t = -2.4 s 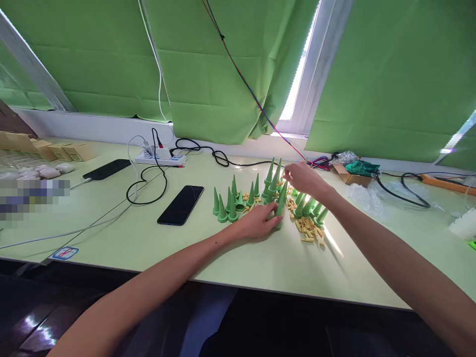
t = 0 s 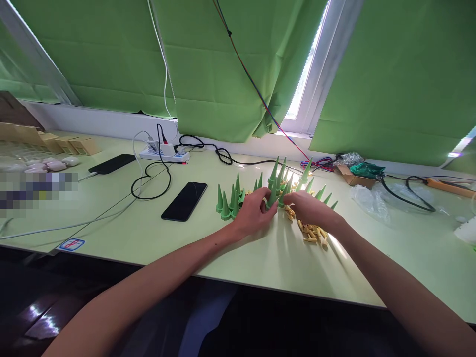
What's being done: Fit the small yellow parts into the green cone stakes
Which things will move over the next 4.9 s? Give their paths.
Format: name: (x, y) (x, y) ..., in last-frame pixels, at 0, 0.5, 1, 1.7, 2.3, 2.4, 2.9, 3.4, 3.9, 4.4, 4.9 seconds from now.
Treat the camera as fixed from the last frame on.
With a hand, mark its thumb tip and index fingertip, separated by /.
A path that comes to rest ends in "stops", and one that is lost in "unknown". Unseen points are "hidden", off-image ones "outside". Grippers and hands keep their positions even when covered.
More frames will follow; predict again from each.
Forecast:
green cone stake: (272, 199) (277, 205) (277, 215) (267, 199) stops
left hand: (278, 204)/(270, 205) (281, 214)/(273, 215) (281, 225)/(281, 224) (277, 200)/(269, 207) (277, 196)/(263, 208) (276, 196)/(263, 208) (277, 198)/(263, 209) (280, 199)/(266, 211) (278, 198)/(266, 209) (278, 199)/(273, 203) (278, 200)/(273, 205)
right hand: (297, 209)/(286, 212) (295, 212)/(286, 215) (282, 205)/(278, 209) (281, 212)/(281, 216) (284, 205)/(287, 210) (281, 207)/(285, 214) (283, 204)/(285, 210) (283, 204)/(285, 210) stops

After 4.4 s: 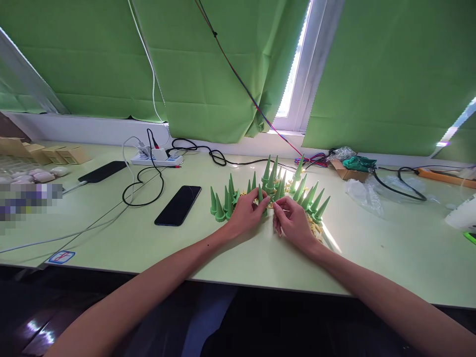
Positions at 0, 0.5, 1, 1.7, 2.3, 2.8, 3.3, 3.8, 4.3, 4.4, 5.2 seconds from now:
green cone stake: (260, 197) (261, 198) (261, 198) (265, 199) (273, 201) (273, 206) (274, 208) (274, 200) (271, 199) stops
small yellow part: (272, 204) (271, 204) hidden hidden hidden (278, 198) (281, 199) hidden hidden hidden (276, 202)
left hand: (271, 198)/(267, 203) (271, 199)/(267, 204) (271, 200)/(267, 204) (272, 202)/(270, 204) (268, 192)/(267, 212) (272, 195)/(265, 211) (280, 210)/(266, 211) (278, 209)/(273, 201) (269, 199)/(269, 209) (269, 193)/(265, 208) (277, 204)/(265, 211)
right hand: (272, 203)/(277, 211) (272, 203)/(276, 213) (270, 204)/(276, 219) (271, 201)/(279, 219) (282, 194)/(284, 208) (282, 194)/(285, 210) (283, 193)/(288, 212) (282, 193)/(286, 213) (282, 195)/(284, 211) (281, 195)/(283, 210) (278, 198)/(284, 212)

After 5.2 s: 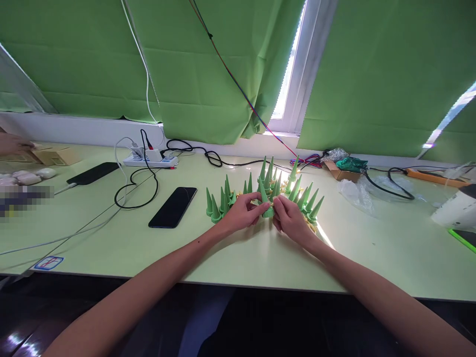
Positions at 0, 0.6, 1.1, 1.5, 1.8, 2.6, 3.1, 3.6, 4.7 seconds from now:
green cone stake: (266, 201) (266, 208) (270, 202) (272, 205) (273, 209) (270, 206) (272, 204) (269, 203) (266, 205)
left hand: (272, 205)/(261, 212) (271, 214)/(271, 214) (266, 208)/(263, 201) (270, 197)/(268, 214) (272, 200)/(266, 214) (268, 210)/(275, 203) (268, 208)/(268, 203) (270, 195)/(266, 214) (271, 203)/(263, 212)

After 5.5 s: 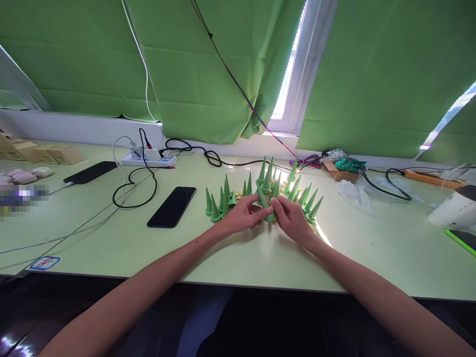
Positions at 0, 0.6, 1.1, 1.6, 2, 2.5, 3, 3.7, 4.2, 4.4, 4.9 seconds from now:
left hand: (275, 210)/(274, 210) (277, 211)/(271, 211) (273, 213)/(269, 215) (273, 208)/(268, 198) (268, 196)/(265, 209) (271, 200)/(268, 212) (272, 205)/(261, 209) (272, 212)/(272, 206) (271, 209)/(265, 206) (269, 199)/(264, 208) (271, 201)/(262, 211)
right hand: (273, 200)/(283, 215) (272, 201)/(284, 216) (273, 199)/(282, 217) (281, 195)/(284, 211) (281, 194)/(285, 210) (278, 196)/(281, 210) (277, 196)/(278, 210) (278, 195)/(284, 218) (280, 196)/(283, 214) (280, 196)/(283, 214) (274, 199)/(280, 215)

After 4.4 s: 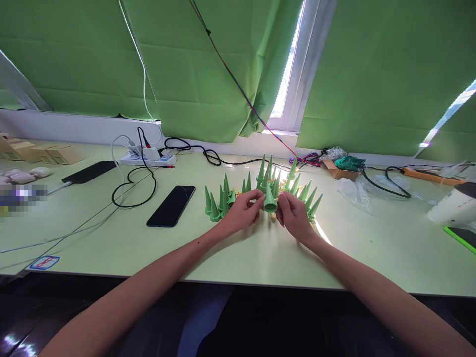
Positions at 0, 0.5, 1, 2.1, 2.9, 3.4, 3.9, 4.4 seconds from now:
left hand: (268, 197)/(263, 207) (271, 199)/(261, 209) (276, 208)/(273, 209) (273, 209)/(270, 207) (267, 190)/(268, 208) (274, 204)/(264, 208) (274, 210)/(268, 207) (272, 205)/(263, 201)

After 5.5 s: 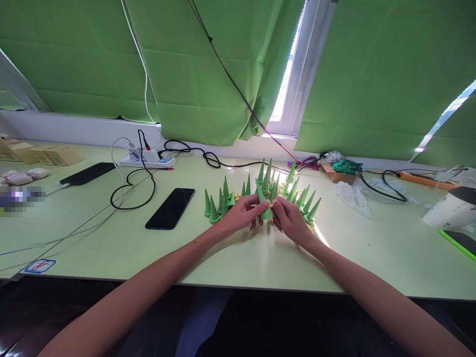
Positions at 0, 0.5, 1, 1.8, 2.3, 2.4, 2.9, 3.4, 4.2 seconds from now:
green cone stake: (264, 204) (266, 207) (267, 208) (273, 205) (272, 211) (271, 212) (271, 208) (270, 204) (265, 207)
left hand: (271, 203)/(266, 213) (274, 215)/(269, 217) (273, 217)/(266, 219) (270, 198)/(268, 214) (273, 207)/(266, 212) (274, 211)/(265, 211) (272, 213)/(272, 210) (269, 201)/(265, 212) (269, 202)/(265, 215)
right hand: (274, 202)/(279, 216) (272, 201)/(281, 220) (272, 201)/(280, 220) (280, 194)/(282, 212) (278, 196)/(279, 213) (278, 197)/(280, 214) (277, 197)/(283, 221) (280, 197)/(281, 215) (274, 203)/(279, 218)

